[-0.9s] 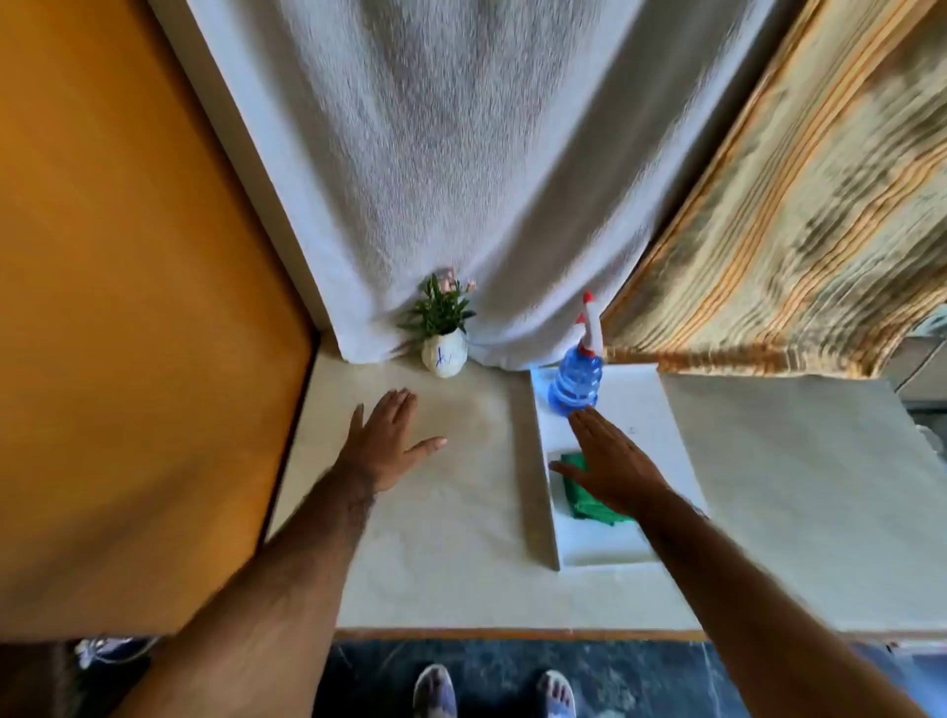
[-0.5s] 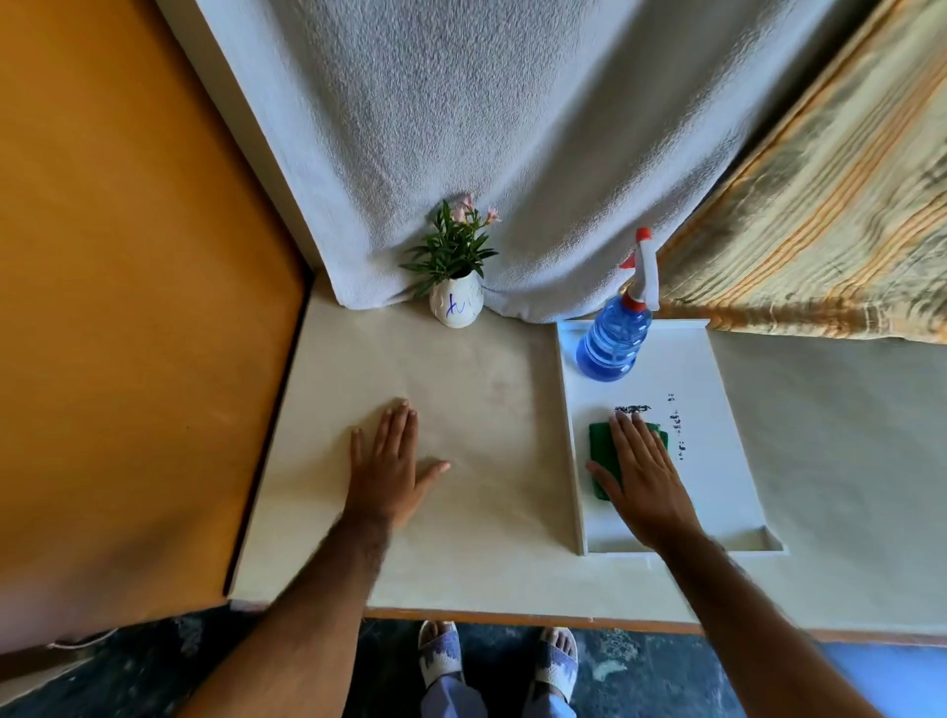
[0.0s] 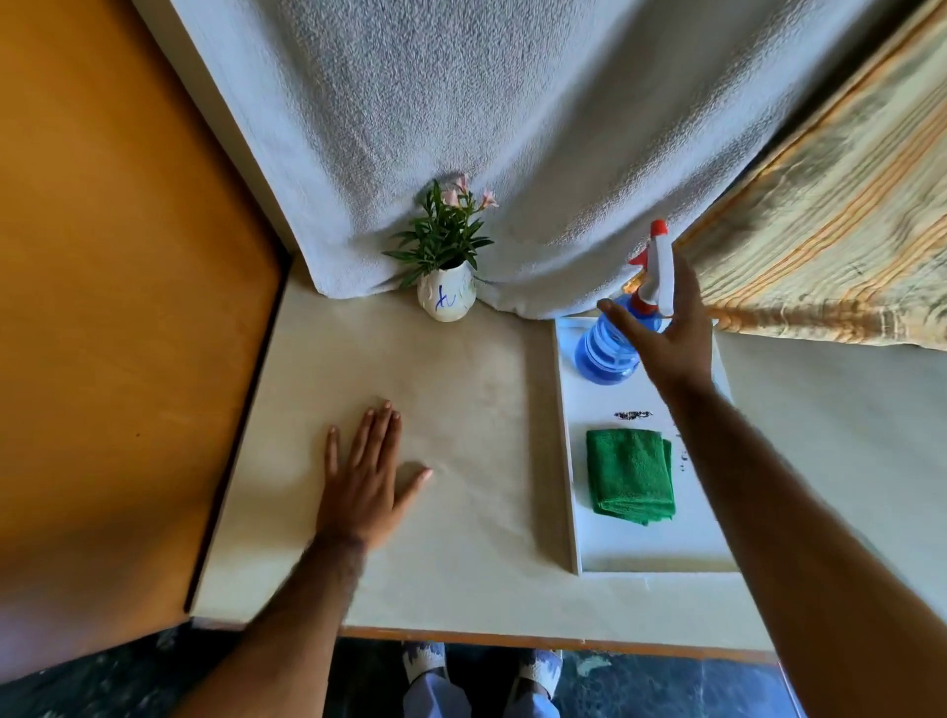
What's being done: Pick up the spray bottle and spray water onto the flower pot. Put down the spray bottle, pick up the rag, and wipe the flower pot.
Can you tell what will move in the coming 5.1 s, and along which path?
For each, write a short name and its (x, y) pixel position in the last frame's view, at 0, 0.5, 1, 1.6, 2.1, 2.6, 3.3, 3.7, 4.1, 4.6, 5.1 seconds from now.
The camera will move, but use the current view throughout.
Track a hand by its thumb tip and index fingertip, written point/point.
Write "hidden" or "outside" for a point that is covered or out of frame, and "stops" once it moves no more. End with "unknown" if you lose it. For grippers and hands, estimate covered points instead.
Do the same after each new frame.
blue spray bottle: (621, 329) (595, 330) (485, 405) (497, 417) (610, 314) (619, 334) (630, 331) stops
folded green rag: (630, 474) (630, 474) (630, 474) (630, 474) (630, 474) (630, 474) (625, 471) (580, 433) (437, 324) (437, 343) (428, 314)
right hand: (606, 305)/(656, 255) (582, 289)/(581, 272) (438, 330)/(451, 344) (457, 350)/(460, 361) (615, 267)/(615, 246) (630, 288)/(635, 259) (613, 520)/(616, 447) (597, 452)/(575, 408) (449, 335)/(427, 309) (453, 356)/(429, 332) (441, 319)/(418, 305)

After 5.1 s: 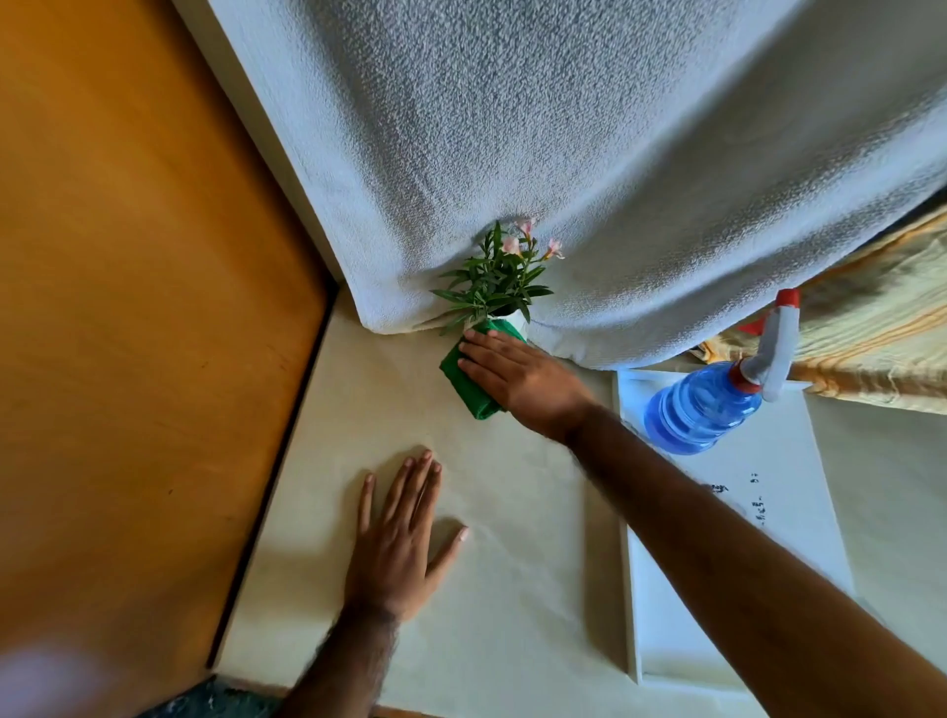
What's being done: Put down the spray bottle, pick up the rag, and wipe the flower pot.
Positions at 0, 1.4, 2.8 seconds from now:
folded green rag: (481, 367) (497, 398) (559, 467)
right hand: (494, 372)/(470, 355) (525, 414)/(493, 384) (588, 489)/(543, 435)

